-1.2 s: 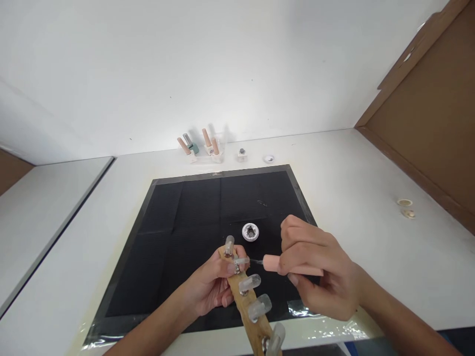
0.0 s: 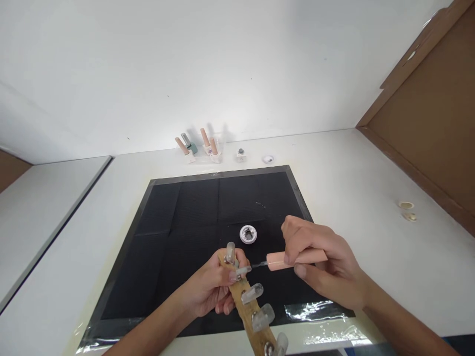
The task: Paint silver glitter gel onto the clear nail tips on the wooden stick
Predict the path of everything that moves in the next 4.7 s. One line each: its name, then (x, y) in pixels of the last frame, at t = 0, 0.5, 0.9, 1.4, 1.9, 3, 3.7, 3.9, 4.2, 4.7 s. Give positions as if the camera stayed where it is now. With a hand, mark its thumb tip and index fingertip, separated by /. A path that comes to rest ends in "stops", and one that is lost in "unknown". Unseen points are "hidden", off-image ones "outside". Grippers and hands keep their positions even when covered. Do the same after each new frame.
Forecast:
wooden stick with clear nail tips: (249, 308) (252, 312) (252, 315) (252, 317) (253, 318) (249, 294) (257, 275) (248, 248) (238, 243) (235, 246)
peach-handled nail polish brush: (292, 259) (292, 256) (287, 265) (282, 270) (288, 261) (284, 247) (289, 222) (279, 215) (271, 216) (268, 216)
left hand: (239, 273)/(242, 276) (241, 276)/(245, 276) (242, 279)/(245, 279) (247, 284)/(249, 281) (249, 289)/(250, 286) (243, 262)/(241, 258) (247, 263)/(243, 261) (236, 250)/(237, 242) (230, 249)/(228, 235) (228, 256)/(225, 246)
right hand: (291, 262)/(288, 272) (292, 260)/(294, 275) (292, 263)/(294, 278) (288, 270)/(288, 284) (289, 262)/(292, 275) (282, 248)/(285, 262) (289, 221)/(290, 226) (281, 210)/(279, 213) (274, 215)/(272, 215) (268, 226)/(267, 216)

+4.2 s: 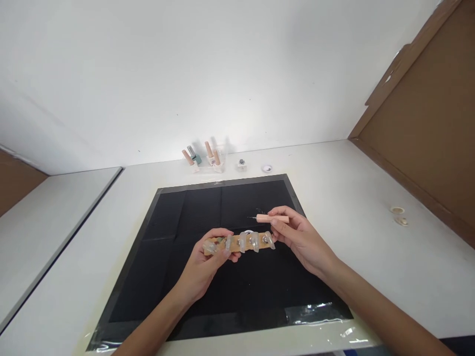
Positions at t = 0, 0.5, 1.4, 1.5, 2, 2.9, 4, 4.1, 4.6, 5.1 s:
wooden stick with clear nail tips: (240, 243) (237, 246) (228, 249) (226, 247) (213, 244) (224, 263) (228, 260) stops
peach-handled nail polish brush: (269, 219) (266, 219) (265, 225) (274, 216) (270, 229) (266, 222) (270, 238) (268, 238) stops
left hand: (233, 248)/(231, 237) (232, 254)/(229, 246) (235, 250)/(231, 247) (232, 247)/(228, 242) (213, 242)/(214, 230) (227, 265)/(238, 239) (234, 263)/(241, 231) stops
right hand: (271, 217)/(271, 218) (267, 228)/(266, 219) (264, 231)/(265, 224) (274, 218)/(273, 214) (275, 230)/(272, 231) (267, 220)/(269, 226) (274, 240)/(282, 245) (273, 239)/(278, 244) (272, 238)/(272, 240) (274, 237)/(277, 242)

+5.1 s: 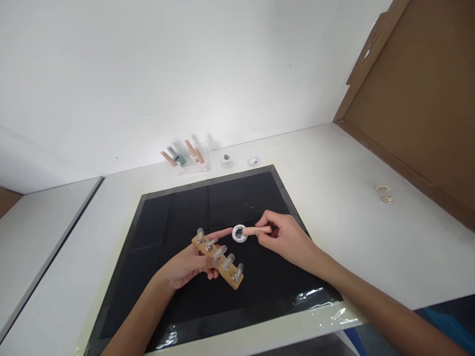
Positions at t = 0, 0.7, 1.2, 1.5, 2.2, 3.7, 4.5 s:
wooden stick with clear nail tips: (217, 261) (217, 261) (217, 260) (217, 261) (219, 268) (227, 269) (226, 270)
peach-handled nail polish brush: (255, 230) (251, 227) (246, 224) (251, 218) (251, 224) (249, 237) (255, 239)
left hand: (222, 261)/(229, 230) (222, 262)/(228, 230) (220, 262)/(229, 231) (221, 261)/(230, 233) (220, 265)/(219, 258) (232, 266)/(230, 263) (232, 267)/(228, 264)
right hand: (261, 232)/(263, 237) (260, 230)/(252, 231) (254, 221)/(245, 230) (257, 216)/(251, 222) (256, 223)/(257, 219) (245, 242)/(242, 233) (255, 243)/(252, 246)

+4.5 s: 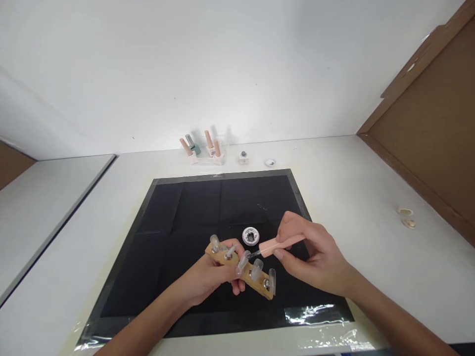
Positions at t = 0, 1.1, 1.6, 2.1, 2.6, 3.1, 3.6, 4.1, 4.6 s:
wooden stick with clear nail tips: (240, 270) (227, 255) (228, 256) (231, 257) (236, 258) (236, 259) (236, 266) (236, 270) (238, 272)
peach-handled nail polish brush: (278, 244) (272, 233) (268, 233) (267, 229) (266, 229) (277, 220) (267, 240) (271, 242) (269, 253)
left hand: (249, 268)/(241, 264) (236, 254)/(239, 231) (238, 256)/(241, 233) (239, 258)/(243, 231) (244, 260)/(248, 229) (243, 260)/(246, 230) (244, 266)/(238, 255) (244, 273)/(238, 263) (246, 275)/(240, 267)
right hand: (277, 248)/(277, 251) (265, 234)/(281, 240) (261, 233)/(272, 239) (263, 230)/(263, 234) (264, 225)/(265, 234) (273, 211)/(275, 221) (269, 242)/(266, 246) (273, 245)/(267, 253) (270, 253)/(268, 262)

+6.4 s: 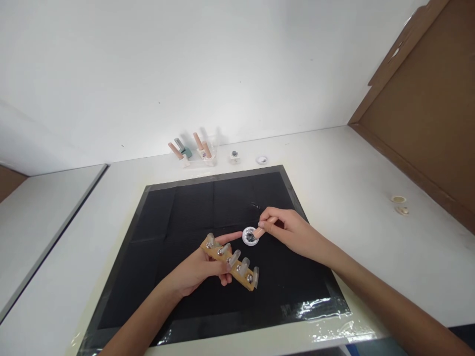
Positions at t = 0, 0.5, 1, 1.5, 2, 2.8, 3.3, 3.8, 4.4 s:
wooden stick with clear nail tips: (229, 264) (227, 261) (227, 271) (230, 273) (234, 276) (235, 279) (235, 281) (235, 283) (234, 285)
peach-handled nail polish brush: (263, 226) (267, 225) (258, 243) (261, 252) (262, 250) (261, 257) (258, 256) (264, 253) (265, 248)
left hand: (237, 265)/(241, 234) (236, 261)/(235, 239) (235, 272)/(229, 264) (239, 275)/(231, 267) (240, 287)/(234, 274) (233, 276)/(232, 266) (233, 278)/(234, 267) (232, 279)/(233, 268) (230, 282)/(230, 270)
right hand: (259, 222)/(262, 231) (263, 216)/(267, 226) (259, 244)/(250, 251) (259, 249)/(255, 258) (258, 250)/(261, 260) (262, 251)/(262, 263) (259, 254)/(256, 264) (264, 249)/(261, 263) (268, 243)/(266, 257)

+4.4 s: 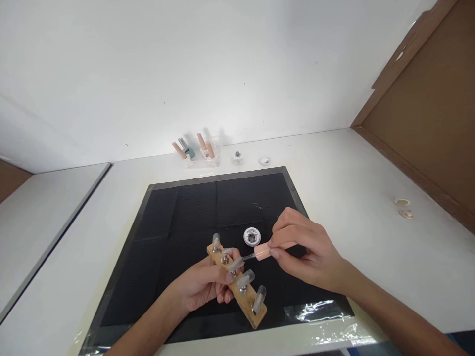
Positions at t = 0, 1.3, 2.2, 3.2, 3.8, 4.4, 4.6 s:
peach-handled nail polish brush: (270, 248) (271, 248) (255, 238) (250, 239) (250, 237) (269, 248) (267, 254)
left hand: (234, 282)/(233, 270) (243, 283)/(240, 272) (242, 279)/(238, 269) (250, 287)/(247, 275) (246, 286)/(244, 273) (245, 287)/(241, 275) (242, 286)/(240, 276)
right hand: (272, 243)/(271, 257) (267, 241)/(270, 249) (262, 265)/(253, 239) (254, 264)/(248, 239) (253, 259)/(249, 240) (266, 251)/(267, 256) (266, 257)/(265, 264)

